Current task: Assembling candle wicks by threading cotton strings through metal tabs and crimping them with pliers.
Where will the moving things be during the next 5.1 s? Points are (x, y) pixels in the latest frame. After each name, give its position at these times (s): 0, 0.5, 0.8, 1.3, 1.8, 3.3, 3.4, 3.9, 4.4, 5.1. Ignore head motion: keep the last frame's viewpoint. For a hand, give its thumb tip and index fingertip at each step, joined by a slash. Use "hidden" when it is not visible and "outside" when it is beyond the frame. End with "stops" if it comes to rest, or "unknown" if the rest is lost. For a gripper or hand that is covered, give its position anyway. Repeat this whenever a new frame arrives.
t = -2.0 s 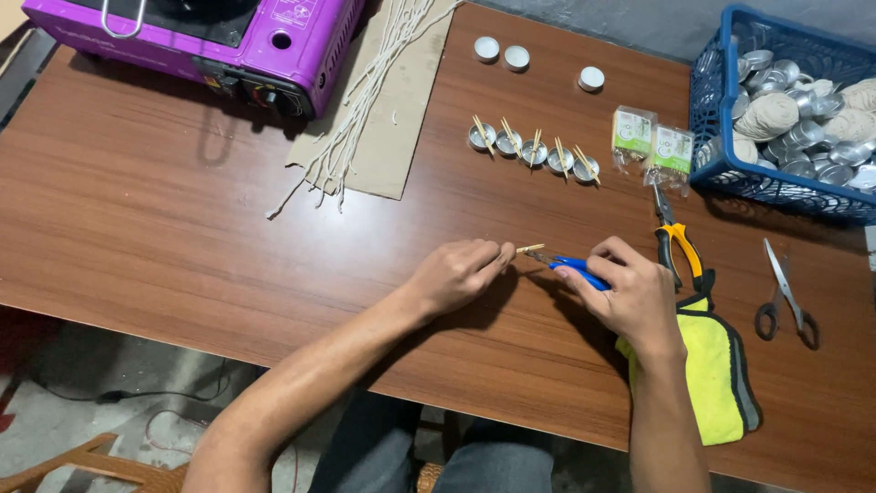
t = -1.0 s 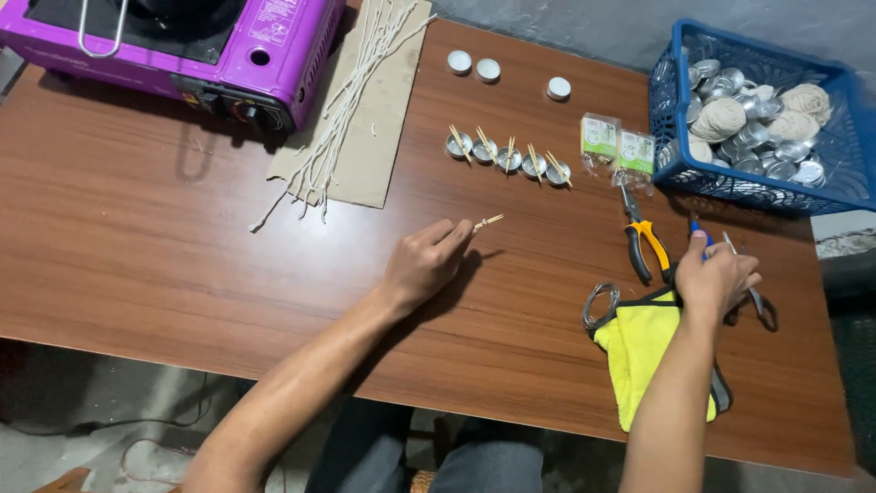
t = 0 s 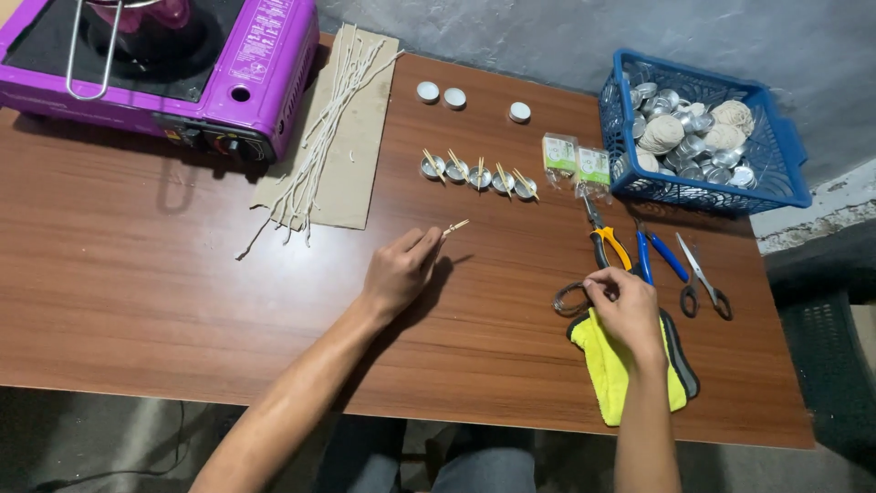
coil of thin wire: (572, 299) (684, 246) stops
toothpick wick holder: (453, 229) (455, 225) (459, 233) (476, 247) (472, 246) (478, 263) stops
left hand: (440, 245)/(442, 243) (441, 250)/(440, 241) (445, 250)/(443, 244) (456, 250)/(457, 254) (452, 250)/(454, 252) (457, 271)/(465, 261) stops
right hand: (589, 289)/(586, 282) (699, 242)/(714, 252) (676, 260)/(689, 256) unknown

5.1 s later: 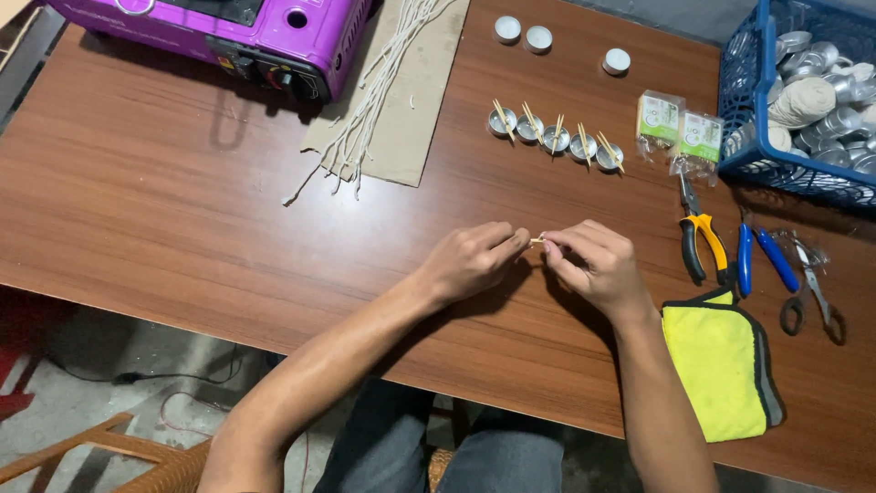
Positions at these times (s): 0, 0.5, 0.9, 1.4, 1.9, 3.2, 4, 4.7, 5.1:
left hand: (513, 251)/(526, 236) (515, 251)/(527, 238) (516, 251)/(526, 238) (517, 249)/(527, 237) (512, 250)/(527, 238) (529, 251)/(536, 243) (528, 244)/(536, 250) (520, 236)/(530, 242) (520, 236)/(528, 249)
right hand: (545, 243)/(540, 239) (545, 243)/(541, 243) (541, 243)/(545, 244) (544, 242)/(544, 237) (546, 244)/(550, 236) (556, 256)/(553, 250) (552, 248)/(550, 243) (674, 239)/(698, 247) (718, 241)/(708, 254)

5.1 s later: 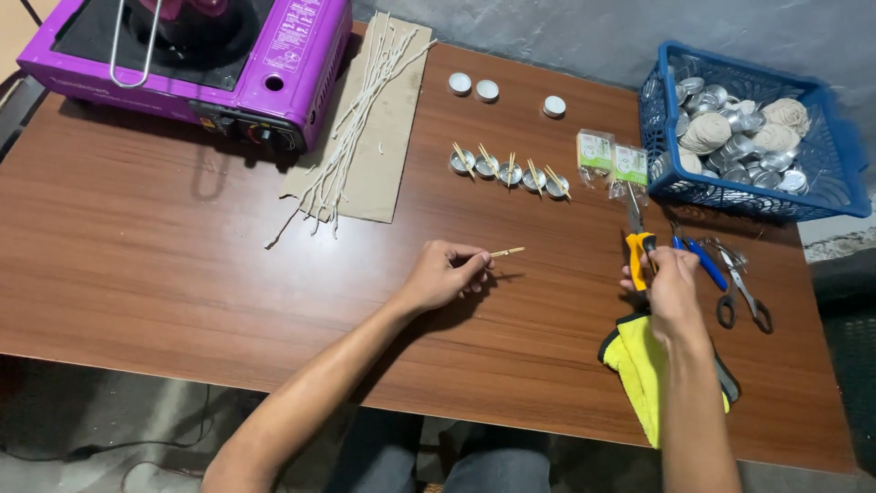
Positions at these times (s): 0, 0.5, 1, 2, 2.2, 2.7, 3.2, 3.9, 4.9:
toothpick wick holder: (502, 253) (504, 258) (503, 260) (503, 263) (503, 264) (504, 263) (504, 264) (504, 262) (501, 276)
yellow and black needle-nose pliers: (639, 241) (554, 312) (532, 318) (527, 320) (525, 321) (524, 320) (524, 317) (529, 313) (573, 292)
left hand: (486, 257)/(494, 268) (488, 260)/(496, 272) (490, 264)/(496, 275) (489, 266)/(494, 282) (489, 266)/(493, 284) (490, 268)/(494, 282) (488, 269)/(494, 282) (488, 268)/(494, 281) (485, 278)/(491, 287)
right hand: (655, 250)/(648, 261) (572, 318)/(546, 325) (541, 323)/(514, 340) (533, 328)/(511, 330) (525, 330)/(510, 330) (533, 330)/(503, 328) (532, 326)/(505, 326) (544, 323)/(517, 315) (566, 310)/(588, 308)

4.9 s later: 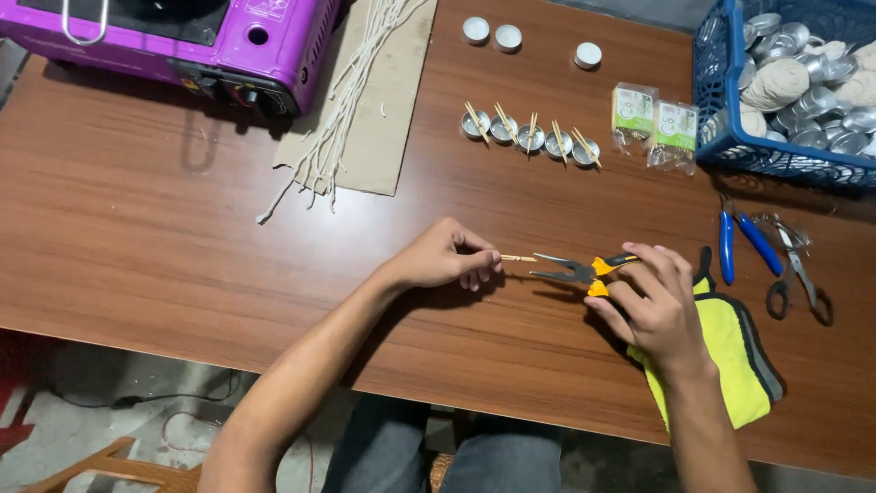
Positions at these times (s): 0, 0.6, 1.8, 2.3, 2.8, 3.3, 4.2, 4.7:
right hand: (586, 297)/(612, 294) (579, 301)/(601, 299) (573, 308)/(595, 262) (576, 303)/(598, 267) (579, 298)/(598, 265) (583, 294)/(609, 293) (583, 292)/(611, 299) (584, 292)/(611, 300)

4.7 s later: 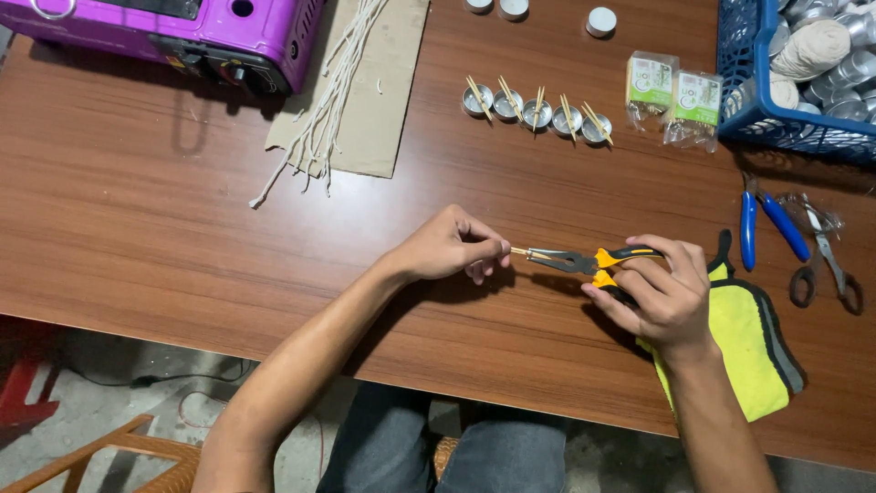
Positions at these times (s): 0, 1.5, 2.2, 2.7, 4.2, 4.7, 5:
toothpick wick holder: (524, 252) (523, 254) (524, 251) (526, 246) (523, 251) (521, 240) (521, 233)
yellow and black needle-nose pliers: (602, 267) (600, 269) (606, 265) (693, 219) (688, 211) stops
left hand: (504, 249)/(512, 265) (503, 252)/(511, 268) (508, 248)/(511, 266) (509, 241)/(509, 266) (505, 253)/(515, 257) (499, 240)/(511, 248) (498, 232)/(510, 237)
right hand: (590, 279)/(619, 287) (592, 280)/(620, 291) (589, 284)/(622, 285) (676, 221)/(692, 243) (539, 254)/(533, 255) (535, 245)/(531, 234) (541, 238)/(533, 231)

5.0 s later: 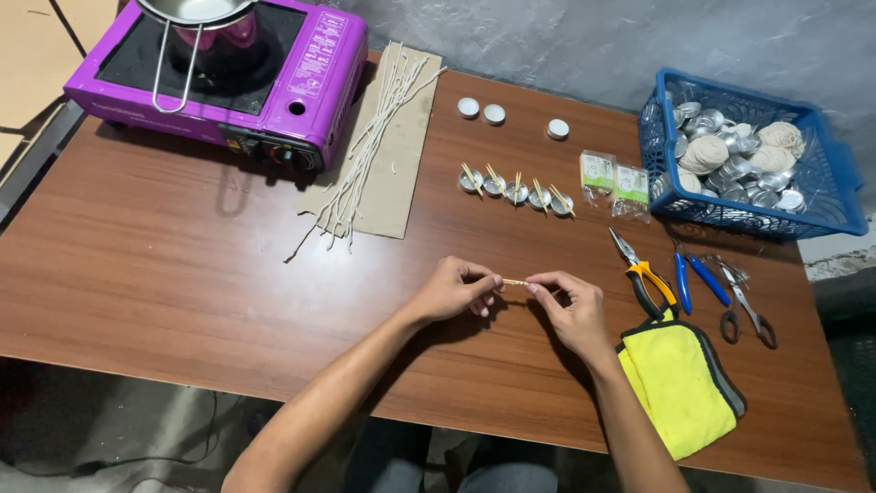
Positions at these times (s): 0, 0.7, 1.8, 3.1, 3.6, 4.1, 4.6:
toothpick wick holder: (515, 282) (508, 274) (510, 263) (575, 246) (563, 250) (563, 251) (570, 227)
aluminium tealight cup: hidden hidden (667, 204) (565, 252) (565, 252) (564, 252) (570, 229)
left hand: (497, 281)/(505, 286) (488, 273)/(495, 280) (491, 264)/(499, 275) (500, 276)/(503, 286) stops
right hand: (531, 286)/(524, 281) (756, 201)/(757, 202) (670, 218)/(675, 203) (595, 258)/(592, 259) (585, 262)/(582, 257) (562, 269)/(577, 246) (568, 246)/(581, 225)

